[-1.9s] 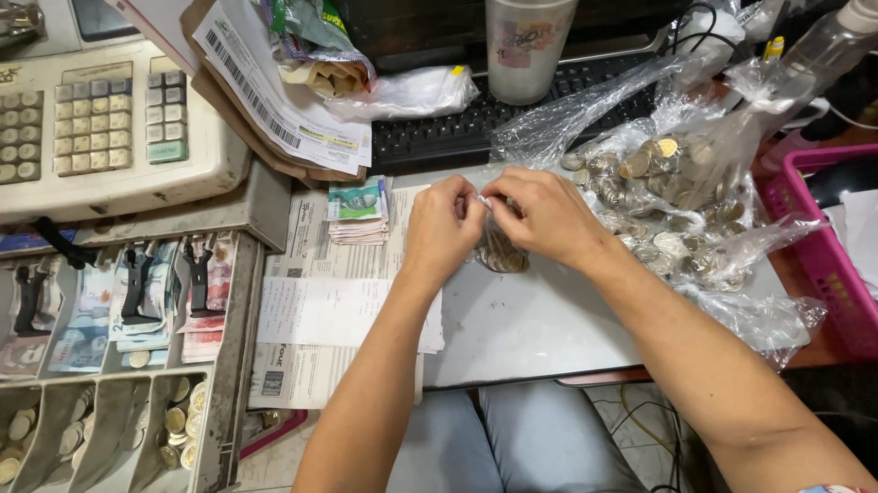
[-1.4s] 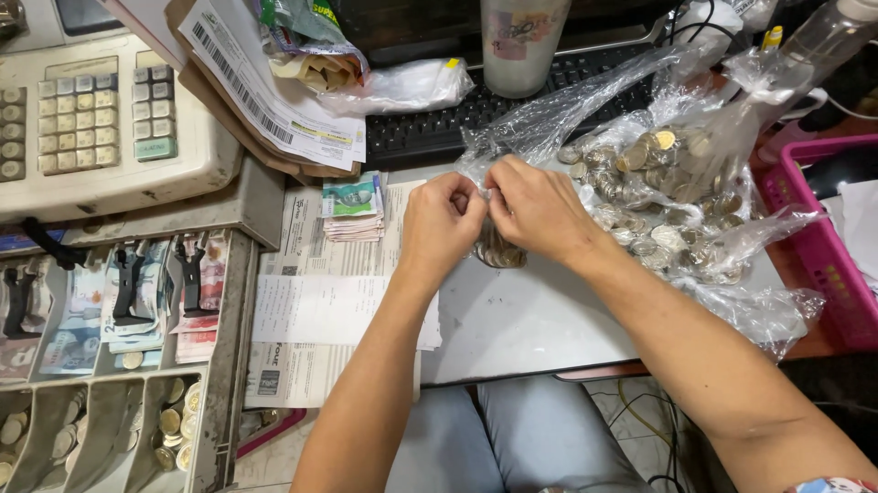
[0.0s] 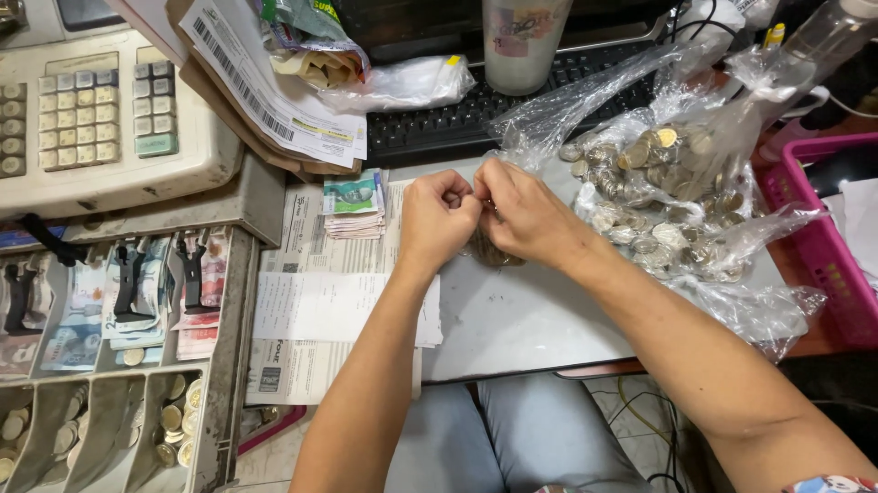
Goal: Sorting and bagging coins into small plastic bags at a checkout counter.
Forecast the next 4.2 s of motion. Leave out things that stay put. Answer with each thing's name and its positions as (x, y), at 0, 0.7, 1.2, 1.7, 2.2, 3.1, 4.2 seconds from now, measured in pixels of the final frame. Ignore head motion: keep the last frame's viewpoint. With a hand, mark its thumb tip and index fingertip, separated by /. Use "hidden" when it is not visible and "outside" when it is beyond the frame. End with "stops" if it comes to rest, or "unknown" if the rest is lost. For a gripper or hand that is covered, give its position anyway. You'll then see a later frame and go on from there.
left hand: (466, 202)/(472, 207) (469, 202)/(473, 207) (472, 205)/(472, 210) (480, 195)/(485, 194) (473, 196)/(471, 202) (475, 198)/(479, 204) (470, 189)/(470, 197)
right hand: (482, 212)/(483, 198) (482, 198)/(479, 195) (487, 195)/(498, 197) (494, 190)/(498, 189) (484, 196)/(482, 194) (494, 195)/(498, 195) (484, 185)/(499, 190)

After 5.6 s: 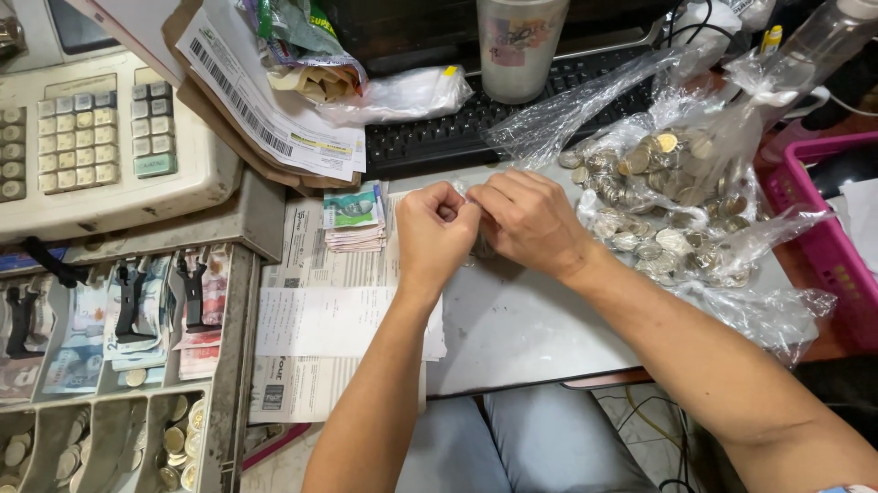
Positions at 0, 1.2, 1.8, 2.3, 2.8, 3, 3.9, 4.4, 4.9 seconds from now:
small clear plastic coin bag: (481, 244) (478, 227) (477, 226) (486, 212) (485, 216) (494, 213) (494, 238) (518, 195) (515, 199)
pile of loose mixed coins: hidden hidden hidden hidden hidden hidden hidden (510, 229) (490, 224)
left hand: (466, 208)/(468, 217) (462, 210)/(462, 214) (464, 205)/(462, 209) (466, 208)/(467, 208) (468, 206)/(468, 207) (467, 207)/(471, 206) (476, 208)/(479, 208) (522, 242)/(519, 217) (482, 192)/(475, 196)
right hand: (475, 202)/(477, 201) (476, 192)/(478, 192) (475, 193)/(474, 194) (494, 177)/(490, 179) (487, 187)/(489, 189) (497, 185)/(496, 191) (488, 219)/(487, 204) (555, 141)/(557, 145) (589, 114)/(577, 121)

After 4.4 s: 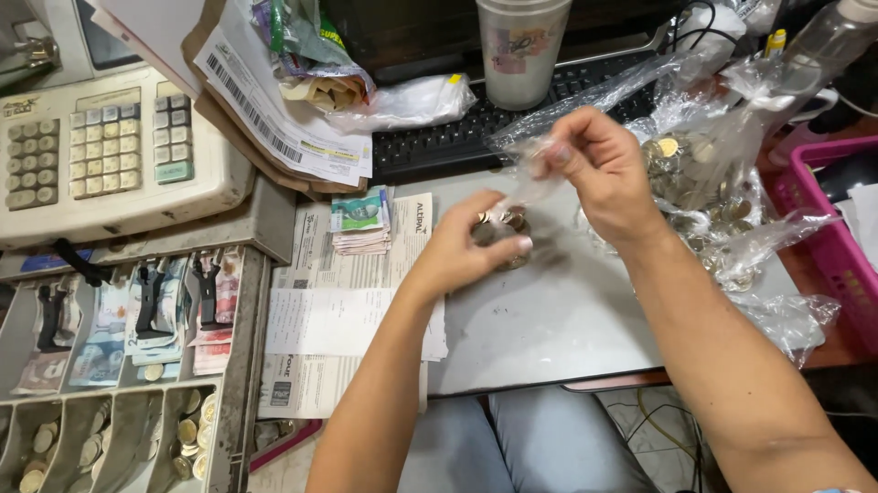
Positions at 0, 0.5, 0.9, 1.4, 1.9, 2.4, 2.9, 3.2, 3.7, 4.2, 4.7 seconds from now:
small clear plastic coin bag: (519, 199) (515, 203) (523, 224) (531, 215) (532, 210) (508, 210) (502, 204) (494, 186) (550, 91) (622, 106) (622, 104)
pile of loose mixed coins: (505, 230) (485, 225) (490, 223) (500, 228) (500, 228) (500, 228) (512, 247) (511, 262) (498, 247) stops
left hand: (523, 245)/(520, 220) (484, 196)/(477, 199) (505, 228)/(488, 211) (503, 220)/(504, 204) (475, 192)/(469, 188) (485, 189)/(483, 194) (531, 251)/(482, 177) (526, 252)/(494, 205) (465, 182)/(422, 148) (462, 188)/(429, 155) (461, 192)/(438, 163)
right hand: (553, 146)/(555, 150) (588, 119)/(576, 127) (500, 184)/(500, 182) (516, 165)/(518, 168) (530, 147)/(530, 156) (483, 211)/(477, 177) (469, 127)/(466, 139) (487, 66)/(486, 77) outside (733, 56)/(736, 3) (755, 84)/(736, 75)

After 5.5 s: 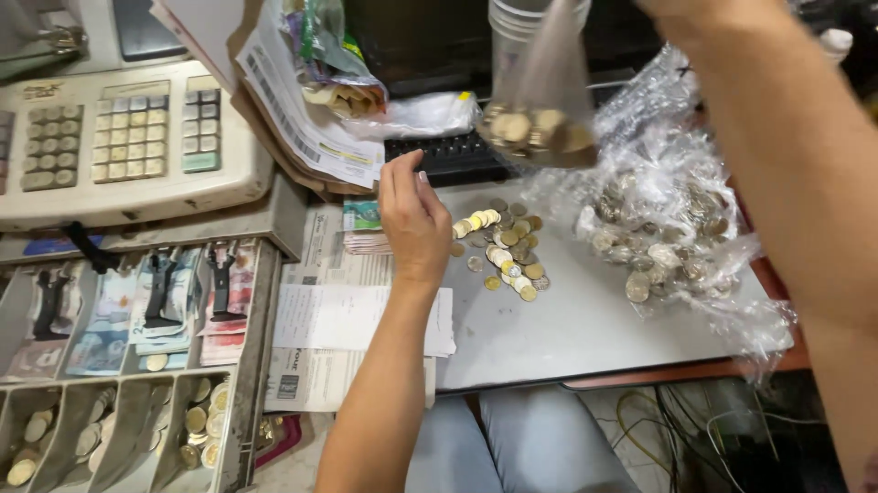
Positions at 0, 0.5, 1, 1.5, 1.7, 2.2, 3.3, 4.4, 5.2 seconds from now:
knotted clear bag of gold and silver coins: (505, 131) (420, 112) stops
small clear bag of dark coins: hidden hidden hidden hidden (670, 236) (623, 207) (512, 256) (511, 260) (510, 265)
left hand: (418, 176)/(422, 151) (409, 173)/(411, 150) (444, 180)/(442, 166) (459, 185)/(460, 171) (462, 185)/(463, 171) (499, 200)/(502, 196) (513, 222)/(520, 233) (498, 214)/(504, 212) (490, 218)/(487, 223)

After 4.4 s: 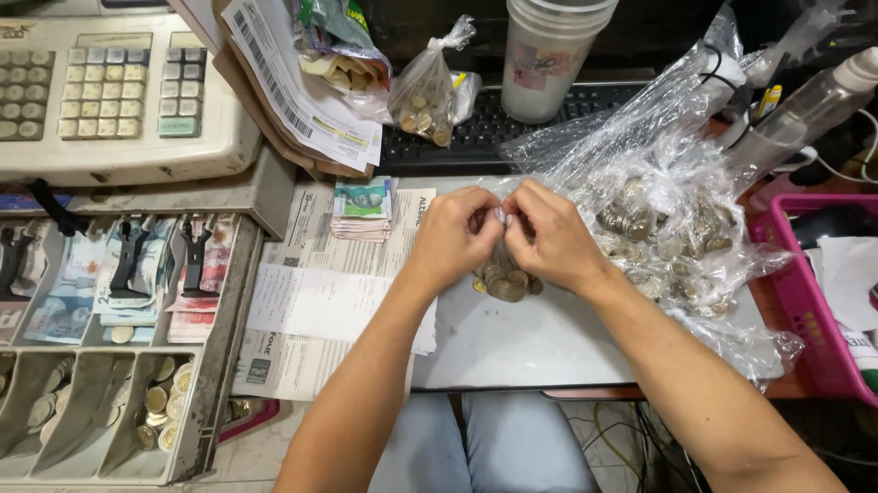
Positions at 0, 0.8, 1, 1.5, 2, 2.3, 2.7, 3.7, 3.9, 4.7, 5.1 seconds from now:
left hand: (495, 216)/(501, 215) (486, 220)/(482, 224) (487, 222)/(485, 227) (491, 217)/(495, 220) (490, 218)/(490, 220) (485, 219)/(478, 226) (484, 223)/(480, 229) (480, 216)/(488, 218) (476, 212)/(484, 215) (480, 216)/(487, 220) (489, 214)/(496, 213)

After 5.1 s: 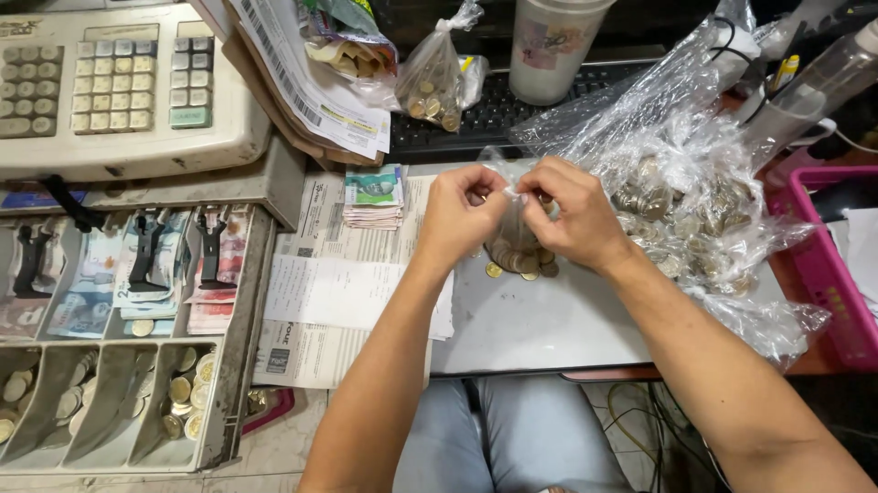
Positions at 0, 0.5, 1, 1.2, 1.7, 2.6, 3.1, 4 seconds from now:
small clear bag of dark coins: (514, 238) (511, 245) (512, 240) (516, 232) (514, 236) (517, 233) (509, 232) (511, 219)
left hand: (503, 197)/(510, 195) (495, 200)/(496, 210) (496, 202)/(500, 211) (501, 198)/(504, 202) (500, 197)/(504, 197) (496, 202)/(498, 206) (490, 196)/(496, 201) (499, 198)/(505, 203)
right hand: (523, 190)/(518, 193) (514, 198)/(512, 199) (523, 193)/(520, 195) (530, 183)/(524, 186) (517, 190)/(509, 187) (527, 183)/(521, 186) (520, 189)/(517, 190) (537, 176)/(529, 172)

